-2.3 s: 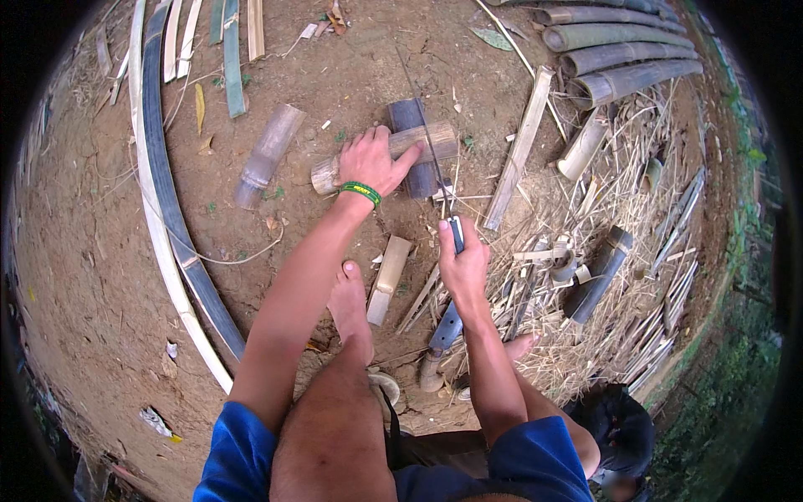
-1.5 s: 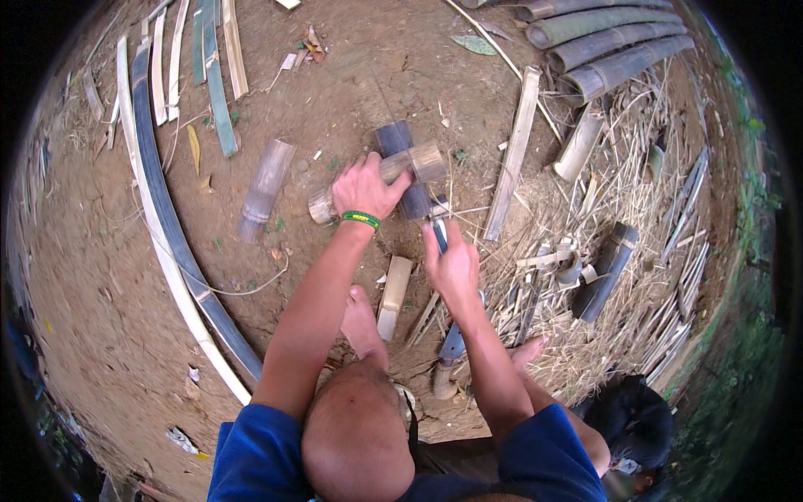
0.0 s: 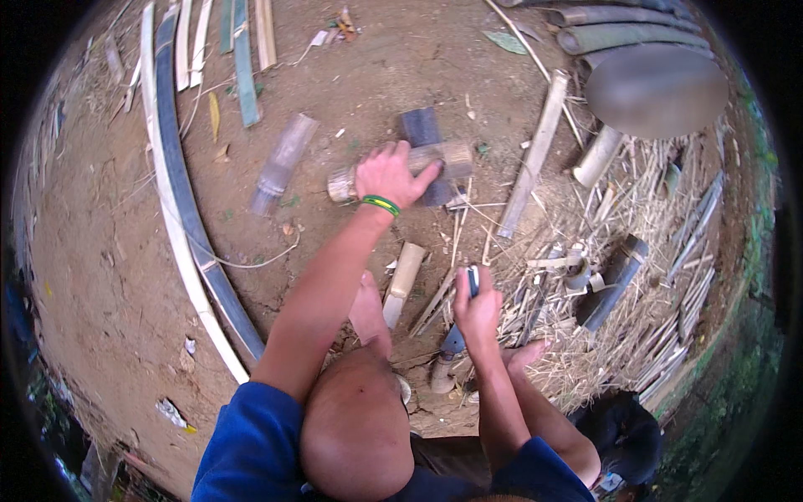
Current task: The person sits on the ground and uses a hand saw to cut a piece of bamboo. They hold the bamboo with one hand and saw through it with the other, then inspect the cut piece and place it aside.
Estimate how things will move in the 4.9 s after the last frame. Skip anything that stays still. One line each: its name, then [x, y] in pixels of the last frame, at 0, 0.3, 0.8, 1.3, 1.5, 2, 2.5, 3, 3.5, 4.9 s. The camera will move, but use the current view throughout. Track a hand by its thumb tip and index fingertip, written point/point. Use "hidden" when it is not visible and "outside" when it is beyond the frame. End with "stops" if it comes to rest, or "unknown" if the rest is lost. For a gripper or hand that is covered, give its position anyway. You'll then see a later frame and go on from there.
hand saw with black and white handle: [464, 232] [455, 223] [450, 196] [451, 206] [446, 180] [462, 248] [447, 181] [458, 228] [453, 202] [466, 221]
left hand: [434, 161]/[400, 156] [433, 160]/[399, 156] [430, 161]/[402, 161] [426, 155]/[399, 156] [434, 159]/[406, 157] [430, 150]/[403, 151] [432, 152]/[403, 156] [429, 155]/[400, 154] [431, 154]/[405, 156] [431, 145]/[414, 152]
right hand: [462, 267]/[468, 271] [450, 260]/[462, 257] [446, 234]/[460, 231] [443, 242]/[459, 236] [443, 217]/[456, 216] [454, 268]/[469, 257] [446, 227]/[460, 224] [452, 257]/[465, 248] [447, 245]/[464, 237] [462, 255]/[475, 246]

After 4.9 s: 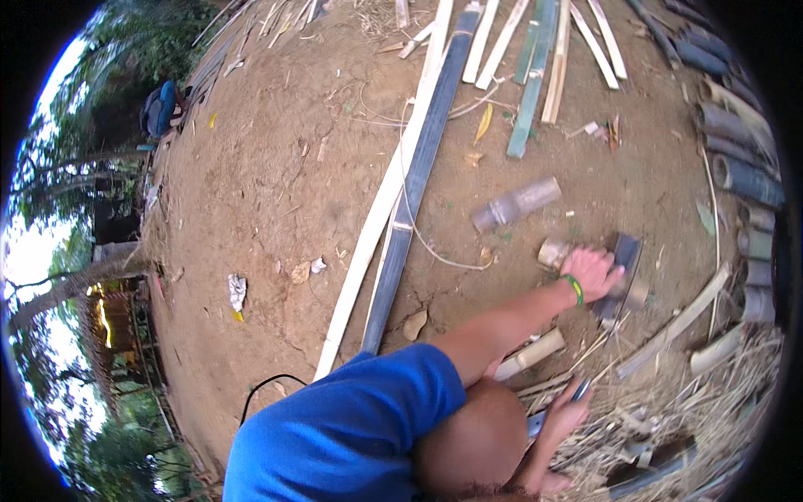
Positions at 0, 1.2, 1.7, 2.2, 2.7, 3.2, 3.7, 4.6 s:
hand saw with black and white handle: [605, 341] [595, 354] [617, 314] [606, 342] [616, 317] [620, 311] [618, 315] [625, 309]
right hand: [586, 365]/[596, 365] [586, 363]/[591, 363] [589, 348]/[597, 352] [586, 363]/[590, 366] [592, 346]/[599, 350] [603, 330]/[604, 336] [592, 347]/[604, 344] [603, 342]/[610, 341]

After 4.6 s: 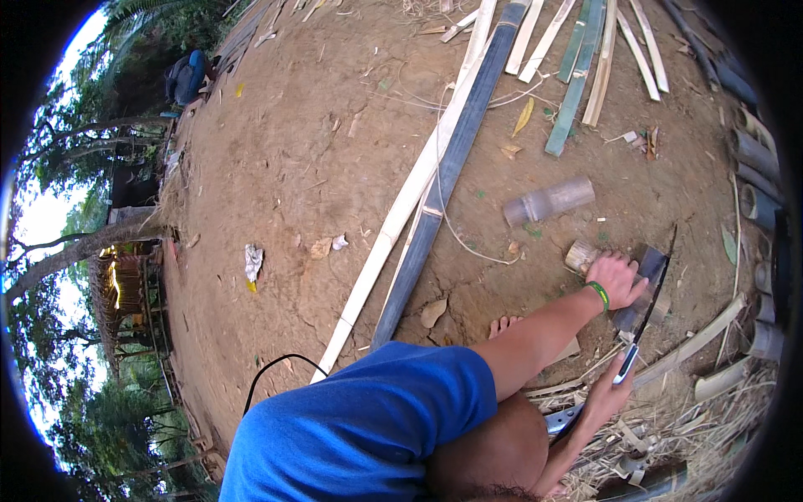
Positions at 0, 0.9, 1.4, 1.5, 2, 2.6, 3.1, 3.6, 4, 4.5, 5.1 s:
hand saw with black and white handle: [644, 324] [607, 351] [595, 370] [613, 338] [602, 364] [607, 340] [640, 304] [606, 353] [618, 334] [632, 338] [638, 375]
tan half-round bamboo section: [617, 281] [610, 277] [609, 279] [609, 278] [610, 281] [601, 293] [624, 267] [619, 259] [626, 270] [633, 289] [648, 316]
left hand: [643, 281]/[627, 272] [638, 275]/[621, 269] [638, 278]/[622, 272] [637, 282]/[621, 275] [638, 281]/[620, 275] [632, 296]/[619, 284] [653, 265]/[638, 253] [645, 254]/[631, 245] [656, 269]/[643, 257] [640, 317]/[654, 271] [685, 288]/[687, 274]
right hand: [619, 354]/[625, 353] [583, 384]/[595, 383] [581, 386]/[590, 387] [589, 374]/[598, 376] [586, 382]/[590, 384] [596, 352]/[602, 356] [629, 327]/[635, 330] [590, 373]/[598, 376] [605, 353]/[606, 358] [617, 371]/[621, 374] [619, 395]/[619, 399]

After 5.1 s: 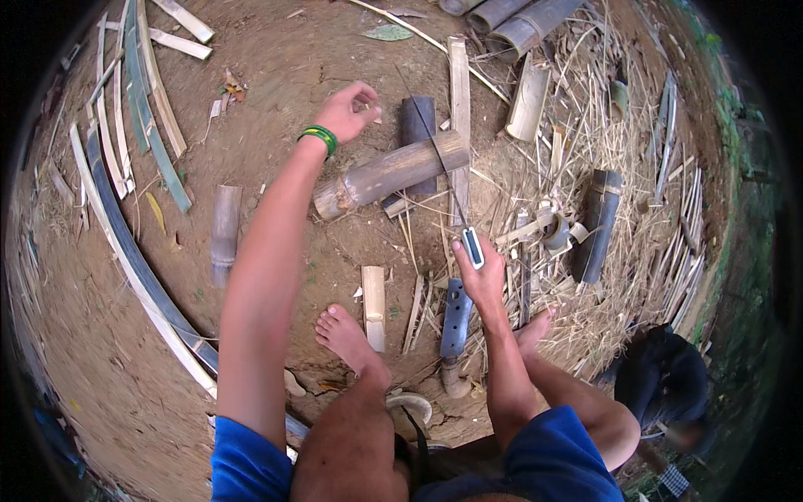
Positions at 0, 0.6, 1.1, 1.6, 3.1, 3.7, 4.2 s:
hand saw with black and white handle: [457, 203] [392, 202] [400, 222] [479, 136] [487, 194] stops
tan half-round bamboo section: [391, 173] [328, 176] [328, 190] [348, 209] [366, 209] [402, 247] [402, 247]
machete with perforated blade: [454, 333] [454, 333] [454, 333] [454, 333] [475, 322] [499, 319] [436, 376]
left hand: [386, 114]/[379, 103] [348, 193]/[327, 156] [340, 200]/[316, 167] [362, 229]/[335, 193] [401, 188]/[351, 172] [365, 285]/[348, 272] [378, 298]/[366, 293]
right hand: [455, 244]/[464, 242] [397, 245]/[404, 240] [409, 268]/[418, 263] [447, 191]/[477, 170] [458, 334]/[477, 319] [471, 337]/[483, 318] [433, 384]/[446, 359]

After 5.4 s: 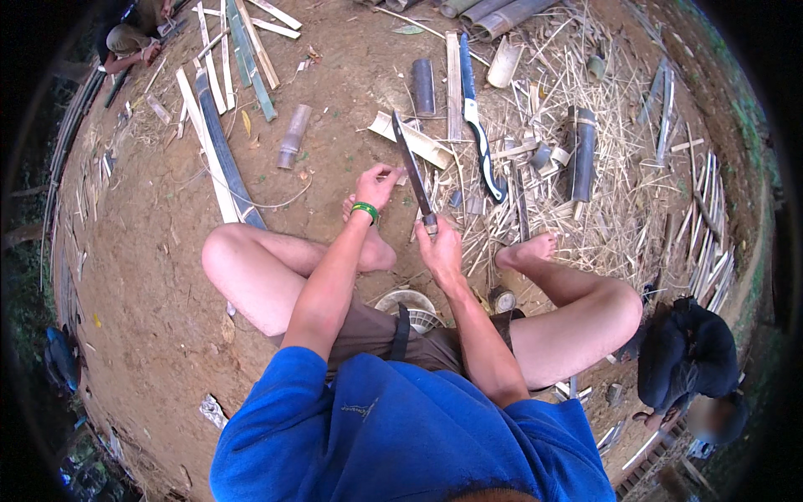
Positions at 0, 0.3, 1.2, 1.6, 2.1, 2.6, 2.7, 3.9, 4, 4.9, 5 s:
machete with perforated blade: [418, 184] [415, 185] [408, 188] [415, 193] [409, 189] [403, 189] [404, 187] [404, 204] [411, 204] [406, 182] [407, 182]
left hand: [398, 170]/[395, 171] [399, 172]/[396, 174] [395, 170]/[395, 173] [401, 179]/[400, 184] [391, 176]/[395, 176] [386, 176]/[393, 175] [380, 164]/[381, 164] [474, 162]/[486, 128] [469, 155]/[481, 124] [394, 175]/[389, 173] [395, 176]/[391, 175]

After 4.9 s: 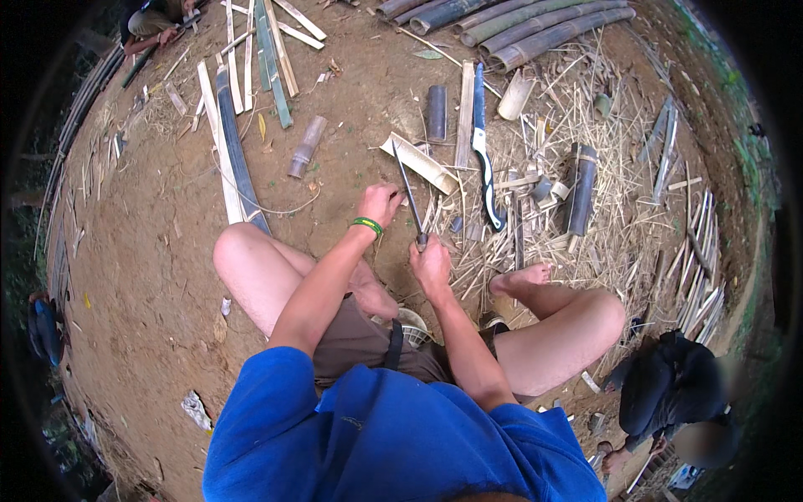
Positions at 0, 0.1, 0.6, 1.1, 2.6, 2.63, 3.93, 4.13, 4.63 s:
machete with perforated blade: [412, 203] [413, 203] [437, 201] [390, 200] [421, 222] [423, 223] [415, 247] stops
short pale bamboo slat: [401, 201] [403, 202] [421, 201] [396, 197] [392, 216] [392, 216] [370, 203] [424, 167] [711, 240]
left hand: [401, 196]/[397, 193] [402, 197]/[398, 195] [422, 192]/[419, 191] [377, 204]/[388, 217] [350, 159]/[349, 157] [362, 167]/[357, 163] [390, 215]/[384, 216] [407, 180]/[407, 191] [402, 75]/[412, 78]
right hand: [415, 245]/[427, 245] [414, 246]/[427, 245] [436, 239]/[444, 240] [396, 231]/[396, 229] [421, 246]/[433, 255] [420, 250]/[432, 259] [449, 222]/[458, 219] [417, 192]/[411, 192] [648, 249]/[654, 226]

